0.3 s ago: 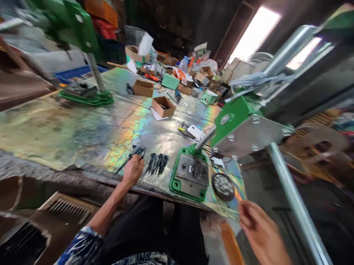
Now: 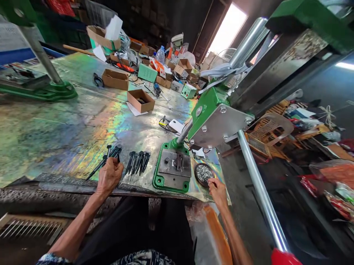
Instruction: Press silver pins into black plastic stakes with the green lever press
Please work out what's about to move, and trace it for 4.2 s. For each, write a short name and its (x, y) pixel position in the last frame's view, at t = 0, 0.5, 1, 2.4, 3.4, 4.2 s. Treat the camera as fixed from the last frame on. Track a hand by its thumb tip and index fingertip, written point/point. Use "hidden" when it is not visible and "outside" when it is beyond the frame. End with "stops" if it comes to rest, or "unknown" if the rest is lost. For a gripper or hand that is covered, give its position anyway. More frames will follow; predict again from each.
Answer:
black plastic stake: (116, 154) (115, 162) (115, 164) (160, 176) (158, 176) (171, 161)
left hand: (121, 163)/(118, 162) (121, 167)/(117, 170) (121, 168)/(118, 171) (167, 178)/(165, 176) (167, 178)/(167, 177) (174, 165)/(176, 164)
right hand: (207, 180)/(207, 181) (204, 178)/(204, 178) (205, 175)/(206, 179) (177, 180)/(175, 184) (175, 177)/(174, 183) (176, 175)/(177, 167)

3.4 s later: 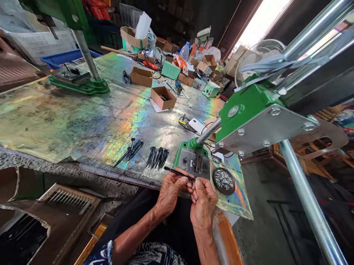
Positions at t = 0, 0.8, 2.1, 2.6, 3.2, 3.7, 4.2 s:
silver press lever with red knob: (309, 205) (309, 205) (309, 205) (314, 210) (265, 182) (257, 178) (265, 180)
black plastic stake: (180, 174) (193, 161) (199, 154) (204, 155) (207, 156) (207, 160) (205, 156)
left hand: (189, 178)/(189, 177) (195, 165)/(197, 165) (198, 160)/(201, 161) (198, 163)/(205, 160) (196, 163)/(202, 161) stops
right hand: (198, 179)/(196, 184) (199, 176)/(199, 169) (249, 213)/(244, 200) (320, 240)/(301, 218) (238, 202)/(242, 200) (231, 195)/(238, 195) (235, 196)/(238, 194)

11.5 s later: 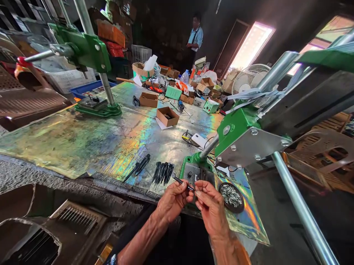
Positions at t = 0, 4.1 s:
silver press lever with red knob: (303, 208) (262, 191)
black plastic stake: (185, 184) (214, 171)
left hand: (188, 184)/(187, 184) (203, 178)/(208, 175)
right hand: (197, 191)/(196, 185) (237, 206)/(245, 208)

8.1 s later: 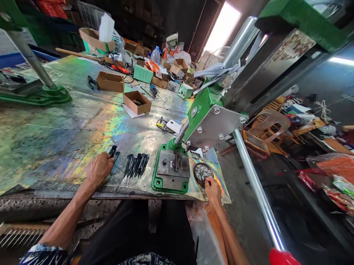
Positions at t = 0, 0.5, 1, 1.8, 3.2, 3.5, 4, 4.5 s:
black plastic stake: (112, 152) (119, 160) (119, 166) (118, 172) (150, 179) (148, 178) (148, 178) (156, 174)
left hand: (113, 159)/(110, 160) (124, 165)/(121, 167) (126, 171)/(125, 168) (126, 174)/(125, 173) (153, 175)/(153, 179) (152, 174)/(152, 179) (154, 176)/(153, 178) (164, 177)/(164, 177)
right hand: (205, 181)/(205, 180) (204, 179)/(203, 180) (204, 177)/(205, 181) (204, 184)/(201, 184) (161, 185)/(159, 183) (159, 184)/(159, 176) (161, 184)/(160, 177) (168, 181)/(170, 174)

